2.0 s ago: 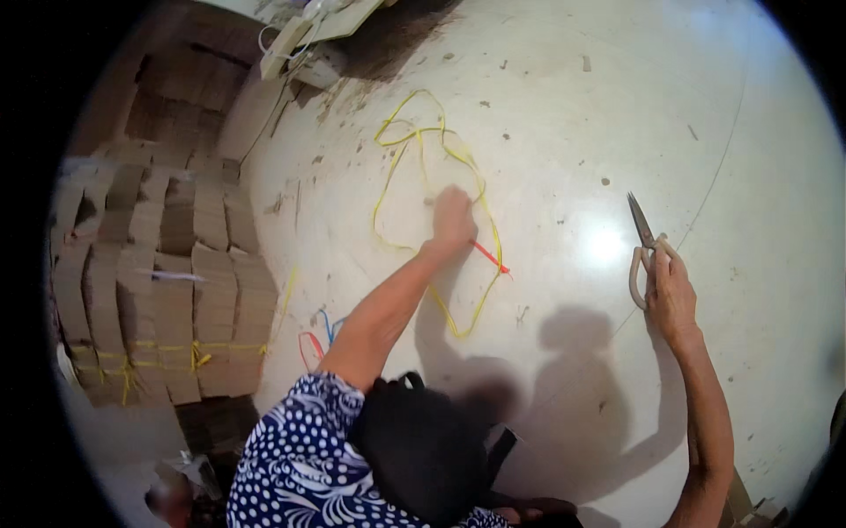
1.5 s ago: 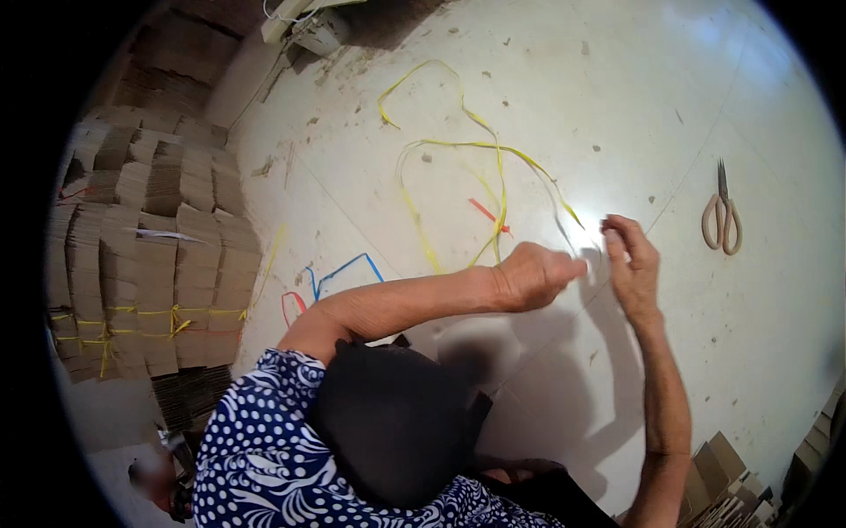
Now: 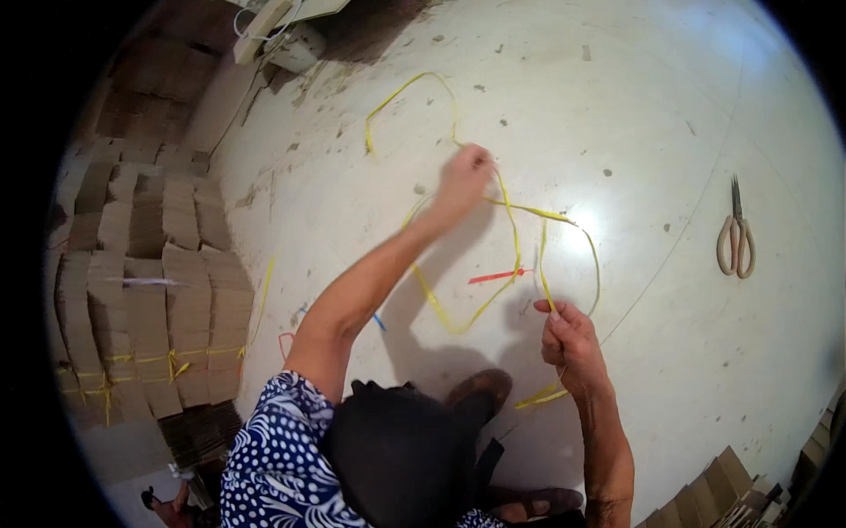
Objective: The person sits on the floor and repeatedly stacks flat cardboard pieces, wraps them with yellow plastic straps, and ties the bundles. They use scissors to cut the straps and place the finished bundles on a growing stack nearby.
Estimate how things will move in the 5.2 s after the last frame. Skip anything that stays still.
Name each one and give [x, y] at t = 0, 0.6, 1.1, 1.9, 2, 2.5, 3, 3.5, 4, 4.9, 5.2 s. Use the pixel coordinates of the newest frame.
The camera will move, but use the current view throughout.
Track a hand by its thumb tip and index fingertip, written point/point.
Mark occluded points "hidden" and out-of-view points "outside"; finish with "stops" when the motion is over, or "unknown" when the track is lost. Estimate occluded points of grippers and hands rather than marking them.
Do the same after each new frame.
scissors with tan handles: [736, 231] [736, 231] [736, 231] [736, 231] [736, 231] [736, 231] [736, 231] [736, 231] [735, 192] [702, 169] [702, 169]
long yellow plastic strap: [489, 211] [490, 252] [522, 293] [543, 260] [551, 255] [520, 286] [539, 237] [523, 277] [611, 269] stops
bundle of folded cardboard dividers: hidden hidden hidden hidden hidden hidden hidden hidden hidden [684, 495] outside
left hand: [492, 169]/[488, 165] [527, 277]/[519, 277] [455, 322]/[446, 318] [355, 234]/[359, 234] [316, 207]/[319, 206] [223, 224]/[227, 224] [288, 220]/[278, 219] [287, 229]/[282, 219] [384, 209]/[388, 186] [569, 227]/[610, 214] [704, 423]/[730, 417]
right hand: [556, 313]/[540, 310] [590, 311]/[584, 305] [681, 323]/[675, 329] [760, 343]/[756, 346] [785, 357]/[782, 361] [752, 327]/[751, 333] [742, 296]/[740, 304] [761, 362]/[780, 361] [733, 197]/[741, 189] outside outside

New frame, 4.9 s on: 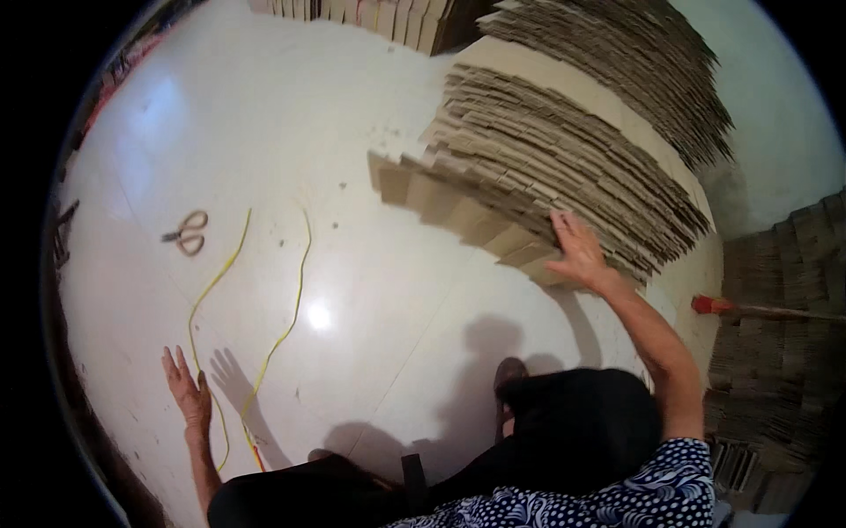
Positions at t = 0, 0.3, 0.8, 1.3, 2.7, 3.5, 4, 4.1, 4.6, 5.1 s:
large stack of flat cardboard pieces: [568, 158] [568, 158] [565, 183] [533, 179] [512, 187] [507, 218] [517, 193] [525, 194] [512, 189] [512, 189]
bundle of folded cardboard dividers: [469, 218] [507, 192] hidden hidden hidden hidden hidden hidden [526, 263] [492, 269]
left hand: [192, 371]/[176, 345] [239, 287]/[244, 251] [539, 258]/[537, 255] [522, 247]/[522, 245] [473, 248]/[482, 245] [547, 272]/[536, 288] [553, 259]/[545, 267] [546, 260]/[542, 269] [460, 277]/[442, 276] [417, 215]/[403, 199]
right hand: [551, 261]/[557, 211] [581, 235]/[574, 222] [657, 148]/[659, 128] [639, 153]/[643, 134] [622, 146]/[618, 138] [576, 153]/[579, 163] [594, 186]/[589, 165] [590, 232]/[585, 208] [595, 285]/[599, 257] [592, 322]/[597, 301]

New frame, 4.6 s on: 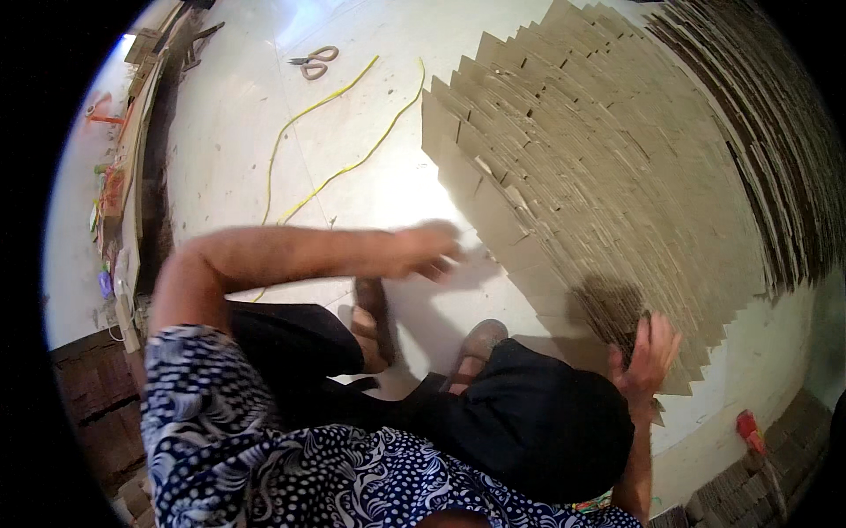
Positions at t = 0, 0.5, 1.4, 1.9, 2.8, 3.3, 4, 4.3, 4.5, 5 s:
bundle of folded cardboard dividers: [555, 271] [534, 252] [499, 215] [495, 218] [463, 253] [468, 257] [441, 263] [477, 240] [480, 237] [473, 241]
left hand: [457, 254]/[457, 239] [443, 166]/[444, 141] [419, 113]/[420, 121] [421, 96]/[434, 103] [367, 150]/[376, 161] [384, 155]/[392, 166] [357, 169]/[365, 177] [400, 125]/[405, 137] [405, 124]/[412, 137] [396, 130]/[405, 135]
right hand: [616, 345]/[643, 316] [597, 374]/[616, 358] [563, 344]/[586, 316] [585, 308]/[594, 282] [608, 302]/[613, 282] [609, 288]/[612, 265] [588, 288]/[584, 262] [566, 286]/[562, 269] [572, 287]/[568, 267] [550, 288]/[546, 259]

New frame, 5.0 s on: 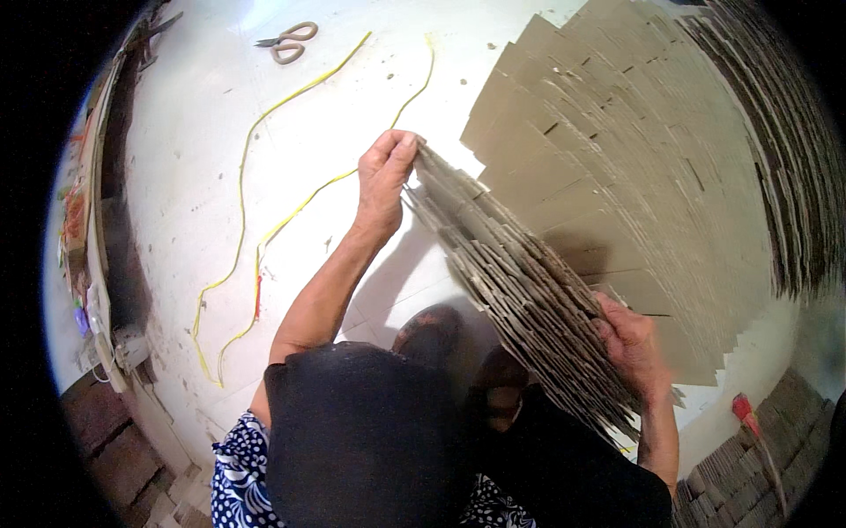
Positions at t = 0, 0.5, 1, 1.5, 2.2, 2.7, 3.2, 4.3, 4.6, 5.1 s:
bundle of folded cardboard dividers: [522, 284] [537, 324] [534, 325] [567, 281] [562, 303] [544, 310] [575, 260] [566, 308] [570, 307] [596, 284]
left hand: [413, 137]/[422, 142] [401, 168]/[400, 188] [399, 176]/[395, 192] [480, 88]/[486, 84] [446, 136]/[441, 142] [414, 149]/[414, 165] [493, 71]/[491, 56] [463, 136]/[458, 154] [473, 132]/[463, 147] [519, 74]/[533, 86]
right hand: [598, 324]/[595, 295] [663, 323]/[684, 308] [649, 323]/[661, 302] [641, 283]/[654, 257] [681, 288]/[699, 267] [663, 292]/[675, 287] [655, 253]/[672, 236] [678, 265]/[707, 232] [673, 277]/[706, 244] [664, 301]/[679, 260]

